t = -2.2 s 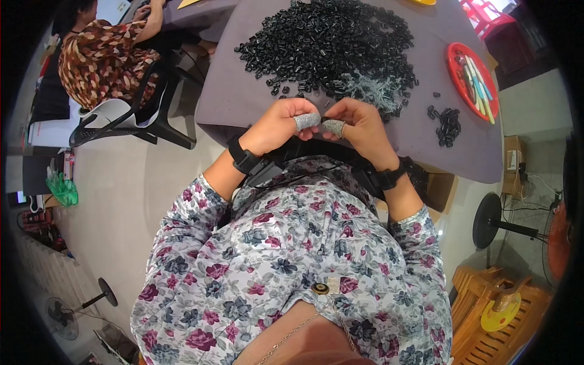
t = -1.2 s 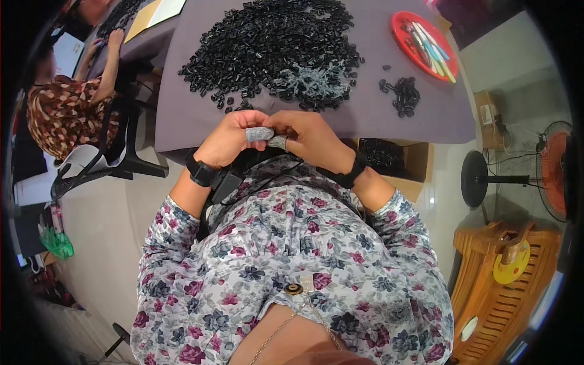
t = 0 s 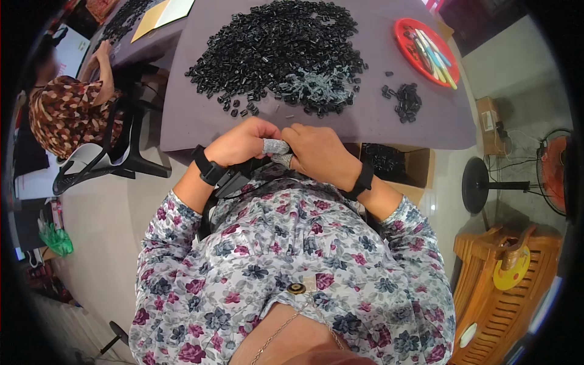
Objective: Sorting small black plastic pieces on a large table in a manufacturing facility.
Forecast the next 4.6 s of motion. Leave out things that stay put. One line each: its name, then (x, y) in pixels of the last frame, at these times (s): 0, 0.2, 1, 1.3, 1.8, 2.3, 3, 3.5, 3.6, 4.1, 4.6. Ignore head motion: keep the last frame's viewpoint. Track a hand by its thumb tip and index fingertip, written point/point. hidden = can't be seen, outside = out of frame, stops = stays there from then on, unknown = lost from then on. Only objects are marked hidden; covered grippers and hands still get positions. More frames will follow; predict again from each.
small black plastic buckle: hidden hidden hidden hidden hidden hidden hidden (255, 112) (255, 112) (255, 112) (272, 115)
left hand: (274, 148)/(282, 150) (281, 150)/(286, 155) (279, 115)/(287, 110) (268, 112)/(279, 104) (286, 118)/(294, 110) (246, 123)/(250, 118) (257, 123)/(263, 116) (237, 118)/(247, 108) (235, 116)/(244, 106) (243, 118)/(252, 111) (264, 121)/(271, 114)
right hand: (291, 155)/(289, 143) (292, 159)/(293, 147) (345, 110)/(345, 101) (316, 116)/(306, 105) (335, 114)/(326, 102) (299, 116)/(289, 106) (293, 123)/(287, 114) (287, 127)/(280, 120) (288, 127)/(282, 119) (288, 127)/(282, 119) (290, 120)/(283, 111)

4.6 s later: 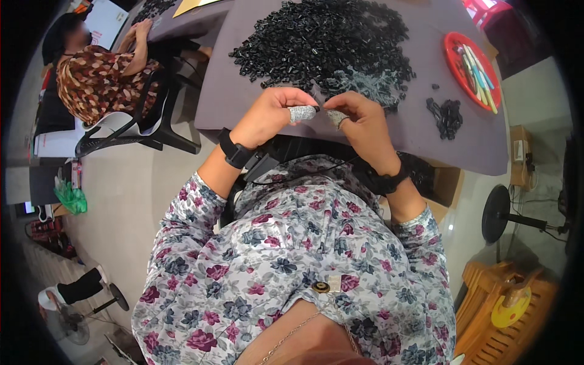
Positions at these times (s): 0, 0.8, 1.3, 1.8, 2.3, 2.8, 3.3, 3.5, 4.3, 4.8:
left hand: (307, 113)/(316, 107) (287, 85)/(302, 75) (291, 93)/(303, 86) (292, 98)/(303, 91) (299, 92)/(306, 88) (297, 68)/(309, 55) (287, 94)/(308, 82) (279, 88)/(296, 77) (269, 96)/(287, 87) (279, 115)/(294, 107)

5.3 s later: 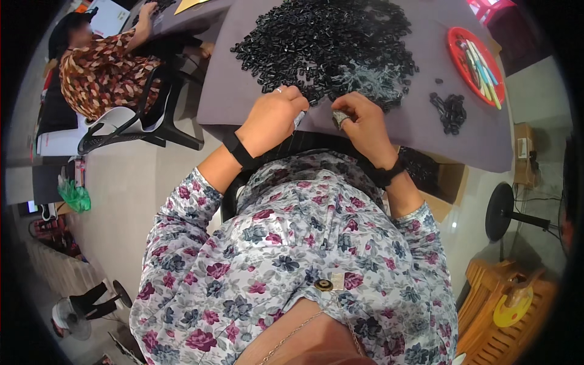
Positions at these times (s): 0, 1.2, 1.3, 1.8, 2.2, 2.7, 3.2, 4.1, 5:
small black plastic buckle: hidden hidden hidden hidden hidden (320, 98) (325, 99) (330, 111) (328, 128)
left hand: (285, 117)/(304, 108) (316, 118)/(322, 116) (316, 119)/(323, 117) (289, 94)/(296, 92) (295, 94)/(300, 95) (294, 96)/(299, 95) (302, 98)/(307, 98) (319, 111)/(325, 103) (322, 145)/(339, 122)
right hand: (342, 118)/(336, 107) (334, 128)/(325, 110) (333, 129)/(324, 110) (333, 102)/(321, 92) (347, 101)/(338, 93) (329, 103)/(323, 93) (339, 108)/(327, 96) (342, 119)/(328, 105) (335, 155)/(334, 139)

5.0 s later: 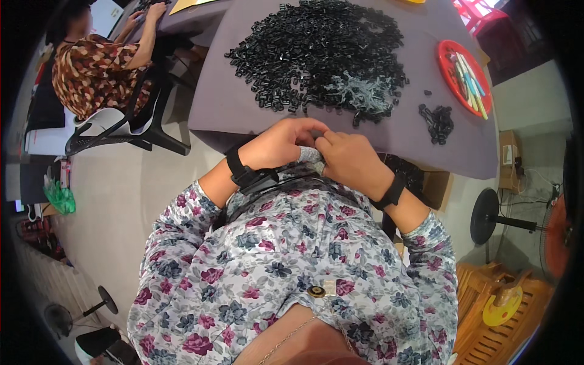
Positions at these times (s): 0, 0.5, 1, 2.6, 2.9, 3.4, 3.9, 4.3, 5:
small black plastic buckle: (318, 138) (379, 126) (428, 119) hidden hidden hidden hidden hidden hidden
left hand: (312, 154)/(329, 132) (315, 141)/(329, 122) (283, 111)/(300, 103) (308, 118)/(326, 110) (280, 107)/(295, 94) (294, 109)/(308, 100) (286, 124)/(297, 115) (264, 124)/(280, 110) (265, 124)/(280, 112)
right hand: (324, 164)/(324, 149) (341, 155)/(354, 149) (420, 125)/(427, 122) (352, 133)/(344, 116) (351, 133)/(344, 117) (351, 132)/(344, 118) (348, 129)/(341, 115) (311, 110)/(300, 104) (327, 111)/(320, 104)

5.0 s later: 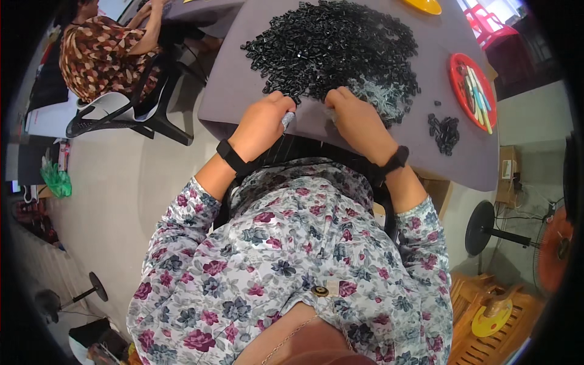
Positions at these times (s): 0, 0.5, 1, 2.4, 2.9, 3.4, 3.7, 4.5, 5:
small black plastic buckle: hidden hidden hidden hidden hidden hidden (322, 93) (332, 110) hidden
thin grey plastic pin: hidden hidden hidden (330, 123) (324, 115) (318, 108) (315, 104) (318, 109) (305, 98)
left hand: (276, 120)/(292, 109) (280, 115)/(295, 102) (292, 111)/(303, 104) (319, 123)/(327, 120) (320, 124)/(329, 123) (314, 117)/(319, 116) (306, 104)/(310, 101) (308, 108)/(312, 106) (296, 98)/(299, 94)
right hand: (339, 112)/(332, 105) (346, 129)/(342, 120) (343, 131)/(339, 121) (336, 129)/(334, 120) (336, 132)/(334, 123) (333, 126)/(331, 112) (333, 101)/(323, 89) (341, 109)/(335, 104) (318, 125)/(310, 113)

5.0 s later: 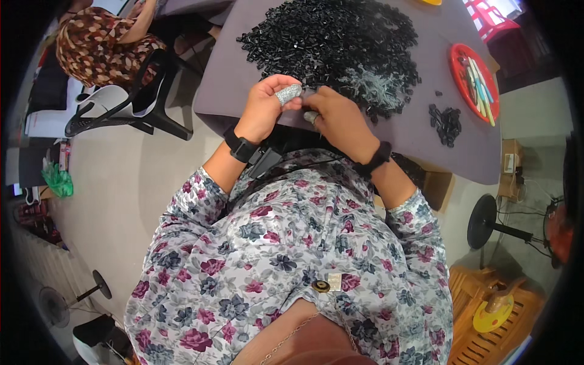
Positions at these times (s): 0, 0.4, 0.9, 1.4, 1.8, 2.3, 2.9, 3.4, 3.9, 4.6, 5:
small black plastic buckle: (306, 109) (314, 108) (325, 106) (327, 104) (331, 100) (331, 100) (331, 100) (332, 100) (331, 100) (335, 111) (334, 112)
thin grey plastic pin: (304, 89) (305, 87) (325, 101) (327, 103) (329, 105) (331, 106) (331, 105) (330, 106) (331, 106) hidden hidden
left hand: (294, 89)/(298, 84) (295, 87)/(299, 83) (315, 99)/(320, 94) (318, 101)/(323, 97) (318, 102)/(322, 96) (321, 109)/(326, 102) (321, 105)/(324, 100) (320, 105)/(326, 100) (317, 108)/(326, 100) (324, 112)/(329, 107) (324, 114)/(330, 109)
right hand: (317, 115)/(309, 103) (314, 115)/(308, 102) (332, 114)/(326, 107) (328, 113)/(327, 104) (345, 110)/(337, 100) (343, 109)/(336, 102) (344, 110)/(336, 104) (345, 111)/(337, 103) (343, 114)/(341, 101) (344, 120)/(338, 109) (344, 122)/(336, 112)

